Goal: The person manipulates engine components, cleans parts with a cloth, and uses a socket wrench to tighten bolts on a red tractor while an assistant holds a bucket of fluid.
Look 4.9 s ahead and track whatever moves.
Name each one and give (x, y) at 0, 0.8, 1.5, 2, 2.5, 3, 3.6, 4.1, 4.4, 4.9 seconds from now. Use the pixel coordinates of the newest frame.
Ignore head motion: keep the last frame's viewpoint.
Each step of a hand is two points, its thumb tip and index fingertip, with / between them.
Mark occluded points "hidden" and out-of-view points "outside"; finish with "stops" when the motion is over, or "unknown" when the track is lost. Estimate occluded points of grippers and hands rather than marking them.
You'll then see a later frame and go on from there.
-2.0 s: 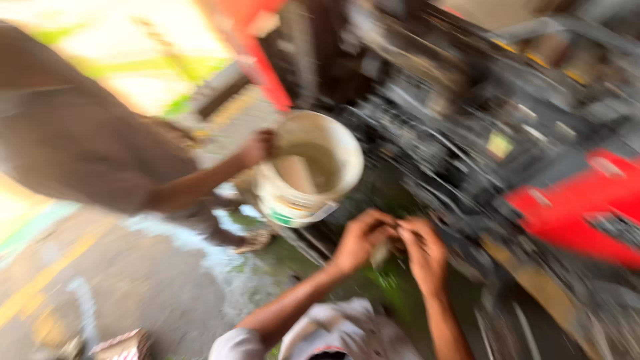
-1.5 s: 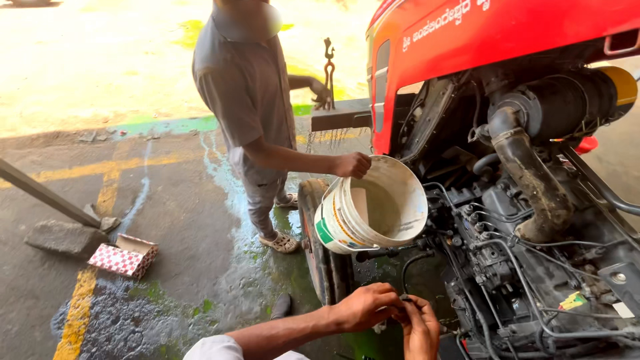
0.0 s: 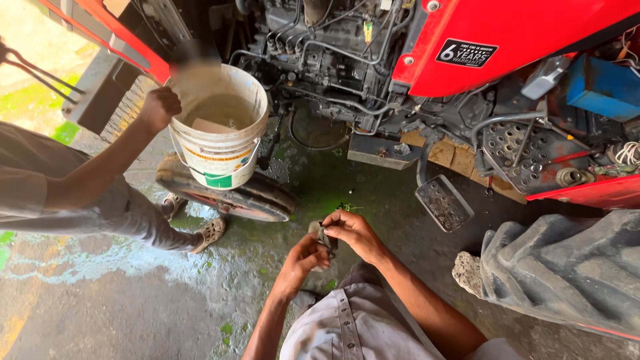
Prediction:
small grey-brown rag: (319, 238) (377, 196) (327, 181) (288, 64) (282, 54) (282, 61) stops
small metal bolt: (322, 225) (390, 187) hidden hidden hidden hidden hidden hidden hidden hidden
left hand: (321, 253)/(322, 234) (368, 184)/(372, 191) (322, 161)/(322, 169) (323, 64)/(328, 53) (330, 51)/(325, 45) (328, 55)/(323, 49) stops
right hand: (329, 230)/(326, 226) (392, 189)/(386, 184) (337, 167)/(332, 166) (346, 95)/(346, 91) (344, 79)/(347, 78) (342, 85)/(347, 85) (343, 82)/(345, 79) (348, 79)/(346, 77) (341, 78)/(344, 78) (342, 78)/(344, 77)

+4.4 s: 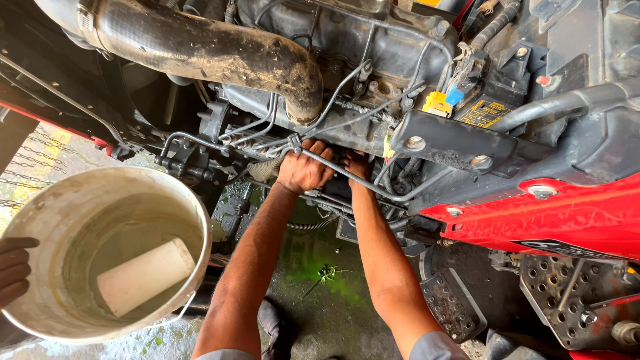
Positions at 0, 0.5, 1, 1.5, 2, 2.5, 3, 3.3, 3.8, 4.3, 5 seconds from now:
small grey-brown rag: (264, 169) (265, 169) (264, 170) (263, 169) (263, 169) (263, 169) (265, 175) (263, 184) (262, 183) (270, 184) (259, 169)
left hand: (332, 164)/(327, 152) (333, 165)/(329, 152) (332, 166)/(329, 152) (332, 164)/(328, 151) (332, 164)/(329, 152) (331, 163)/(327, 151) (332, 173)/(327, 164) (328, 176)/(328, 159) (328, 173)/(325, 153) (339, 183)/(340, 164) (328, 158)/(323, 149)
right hand: (348, 150)/(352, 148) (349, 150)/(353, 147) (347, 151)/(351, 149) (353, 149)/(352, 147) (347, 149)/(351, 145) (348, 150)/(350, 146) (344, 143)/(345, 131) (332, 156)/(333, 146) (328, 155)/(329, 145) (335, 149)/(334, 138) (350, 143)/(354, 139)

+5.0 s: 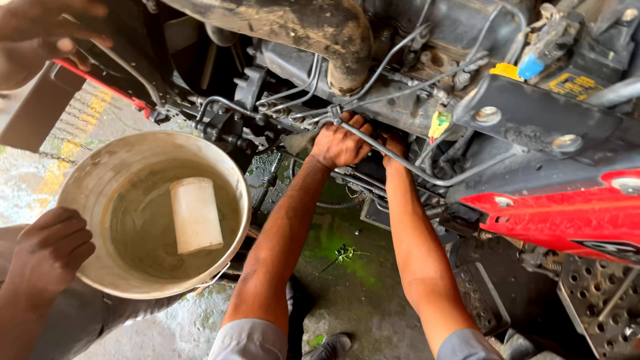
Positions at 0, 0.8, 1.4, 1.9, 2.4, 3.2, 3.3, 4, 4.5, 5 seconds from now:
right hand: (384, 130)/(389, 125) (385, 132)/(388, 123) (384, 129)/(383, 122) (389, 130)/(386, 124) (379, 131)/(385, 124) (376, 127)/(379, 124) (375, 123)/(377, 121) (377, 118)/(378, 116) (379, 124)/(380, 112) (384, 125)/(384, 120)

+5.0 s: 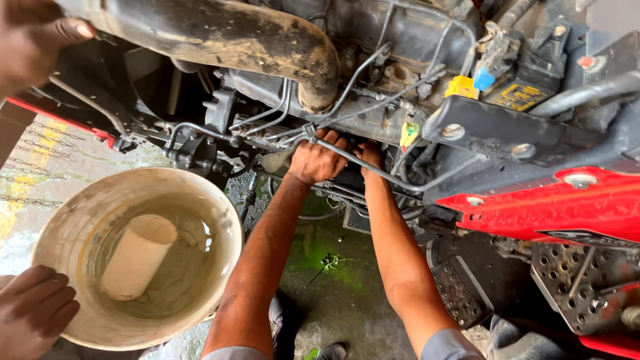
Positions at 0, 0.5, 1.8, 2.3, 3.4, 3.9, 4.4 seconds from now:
small grey-brown rag: (276, 160) (277, 160) (275, 151) (278, 152) (369, 335) (335, 346) outside
small metal bolt: hidden hidden hidden hidden (370, 312) (367, 312) outside
left hand: (346, 153)/(341, 143) (347, 154)/(343, 142) (348, 143)/(341, 134) (322, 150)/(337, 133) (366, 308)/(367, 296) (325, 317)/(332, 303) outside/(341, 357)
right hand: (365, 138)/(364, 133) (361, 143)/(363, 138) (362, 159)/(364, 151) (377, 237)/(373, 226) (371, 303)/(359, 298) (377, 319)/(364, 300) outside/(354, 350)

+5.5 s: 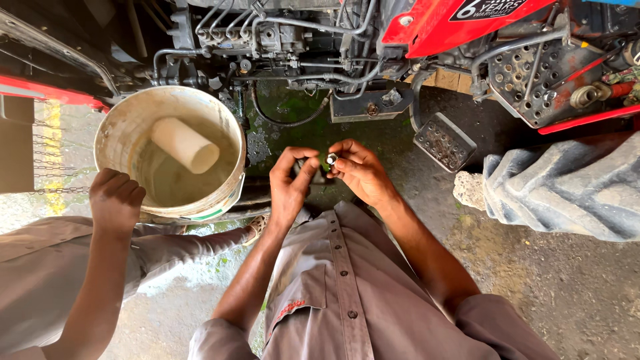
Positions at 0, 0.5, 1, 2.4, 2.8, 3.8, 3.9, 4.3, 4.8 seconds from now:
small grey-brown rag: (308, 172) (314, 171) (266, 84) hidden hidden hidden hidden hidden hidden
small metal bolt: (331, 159) (332, 162) (332, 143) hidden hidden hidden hidden hidden hidden
left hand: (317, 160)/(316, 154) (323, 159)/(320, 160) (273, 87)/(267, 70) outside outside outside stops
right hand: (341, 162)/(333, 150) (341, 160)/(335, 153) (343, 143)/(337, 138) (309, 29)/(313, 19) (307, 27)/(310, 24) (302, 28)/(307, 30) stops

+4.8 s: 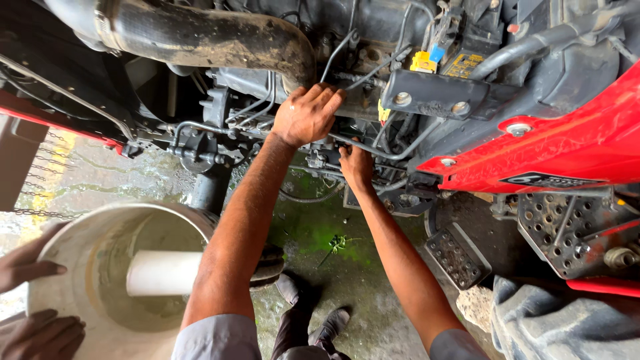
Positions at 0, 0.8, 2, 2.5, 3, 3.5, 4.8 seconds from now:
right hand: (340, 148)/(345, 150) (341, 145)/(342, 146) (342, 146)/(341, 142) (341, 145)/(339, 143) (344, 144)/(342, 144) (343, 146)/(342, 140) (345, 146)/(345, 137)

